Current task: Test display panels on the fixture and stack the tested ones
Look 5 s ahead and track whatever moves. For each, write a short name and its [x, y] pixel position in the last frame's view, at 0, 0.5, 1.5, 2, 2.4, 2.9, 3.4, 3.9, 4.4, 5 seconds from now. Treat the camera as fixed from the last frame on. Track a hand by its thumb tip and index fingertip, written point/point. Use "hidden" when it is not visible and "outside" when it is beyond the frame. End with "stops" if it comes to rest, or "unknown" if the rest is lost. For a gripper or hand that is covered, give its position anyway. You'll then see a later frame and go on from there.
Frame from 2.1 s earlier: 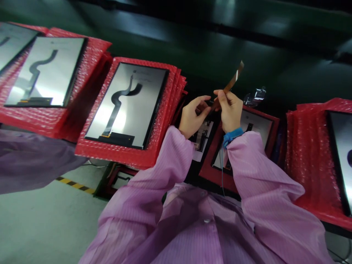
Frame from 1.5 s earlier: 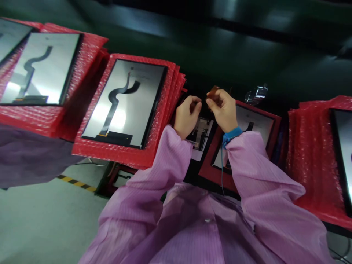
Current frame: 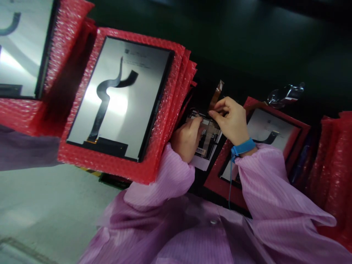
left hand: [199, 128]/[203, 122] [199, 127]/[203, 123] [199, 127]/[202, 121] [199, 127]/[202, 120] [199, 127]/[202, 120] [200, 127]/[204, 123] [195, 128]/[205, 119] [197, 127]/[202, 116] [196, 136]/[203, 125] [212, 106]/[216, 88]
right hand: [209, 113]/[215, 111] [210, 113]/[215, 111] [209, 115]/[212, 106] [210, 113]/[213, 104] [209, 115]/[211, 107] [212, 109]/[219, 98] [228, 97]/[229, 95] [221, 123]/[228, 113] [258, 134]/[260, 112] [252, 139]/[245, 133]

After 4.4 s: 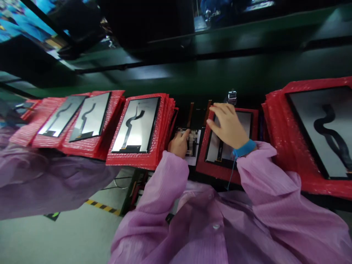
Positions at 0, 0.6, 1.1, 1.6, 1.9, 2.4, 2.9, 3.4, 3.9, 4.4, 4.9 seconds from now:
brown flex ribbon cable: [190, 115] [190, 110] [192, 114] [188, 105] [197, 112] [199, 125] [202, 130] stops
left hand: [184, 138]/[188, 131] [190, 117]/[189, 107] [190, 107]/[186, 106] [191, 105]/[194, 115] [199, 113]/[202, 115] [205, 123]/[204, 128] [205, 130]/[204, 133] [205, 131]/[203, 134] [205, 131]/[203, 135] [206, 132]/[204, 135] [207, 131]/[205, 131]
right hand: [210, 120]/[209, 109] [214, 126]/[211, 125] [213, 128]/[213, 136] [211, 132]/[215, 135] [210, 133]/[217, 136] [210, 130]/[214, 136] [211, 130]/[213, 135] [210, 131]/[213, 136] [210, 132]/[212, 136] [209, 132]/[211, 136] [207, 131]/[210, 135]

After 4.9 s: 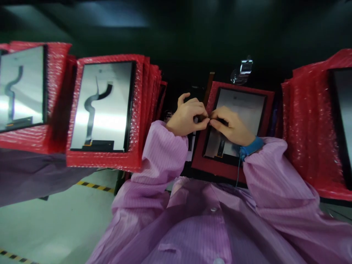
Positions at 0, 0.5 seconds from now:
brown flex ribbon cable: [200, 118] [190, 112]
left hand: [208, 119]/[205, 119] [188, 143]/[190, 135]
right hand: [209, 121]/[212, 126] [237, 107]/[231, 106]

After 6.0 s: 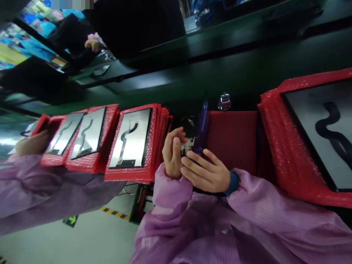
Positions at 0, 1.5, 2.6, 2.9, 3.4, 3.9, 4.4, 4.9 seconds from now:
brown flex ribbon cable: [190, 122] [190, 122] [197, 136] [198, 136] [196, 135] [186, 118] stops
display panel with black ribbon: [202, 132] [221, 142] stops
left hand: [176, 137]/[181, 128] [187, 159]/[193, 152] [192, 138]/[194, 140] [193, 138]/[195, 140] [187, 133]/[190, 135] [175, 147]/[174, 138] [174, 140]/[180, 142] [175, 137]/[180, 142]
right hand: [188, 175]/[181, 171] [217, 177]/[223, 163] [199, 143]/[198, 144] [199, 143]/[199, 144] [198, 140]/[199, 143] [181, 148]/[177, 144] [181, 137]/[183, 141] [181, 136]/[184, 140]

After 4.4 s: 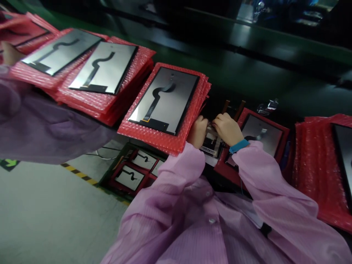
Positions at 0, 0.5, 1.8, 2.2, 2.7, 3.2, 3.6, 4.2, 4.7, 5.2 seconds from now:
left hand: [204, 122]/[207, 127] [208, 120]/[208, 127] [207, 117]/[212, 118] [204, 123]/[211, 123] stops
right hand: [214, 123]/[212, 127] [214, 122]/[212, 127] [221, 117]/[216, 118] [216, 123]/[212, 124] [213, 122]/[210, 125] stops

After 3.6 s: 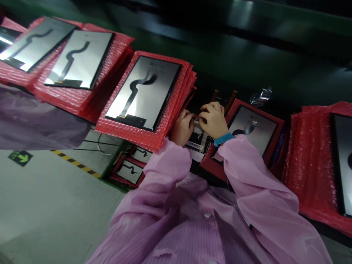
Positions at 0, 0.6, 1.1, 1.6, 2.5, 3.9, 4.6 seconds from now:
left hand: [191, 119]/[197, 117] [192, 119]/[197, 117] [192, 119]/[197, 118] [191, 118]/[197, 118] [191, 117]/[195, 119] [187, 118]/[193, 112] [214, 108]/[211, 100]
right hand: [199, 117]/[196, 119] [199, 117]/[196, 119] [199, 117]/[196, 119] [199, 118]/[196, 120] [199, 120]/[198, 120] [227, 115]/[222, 106] [246, 126]/[251, 114]

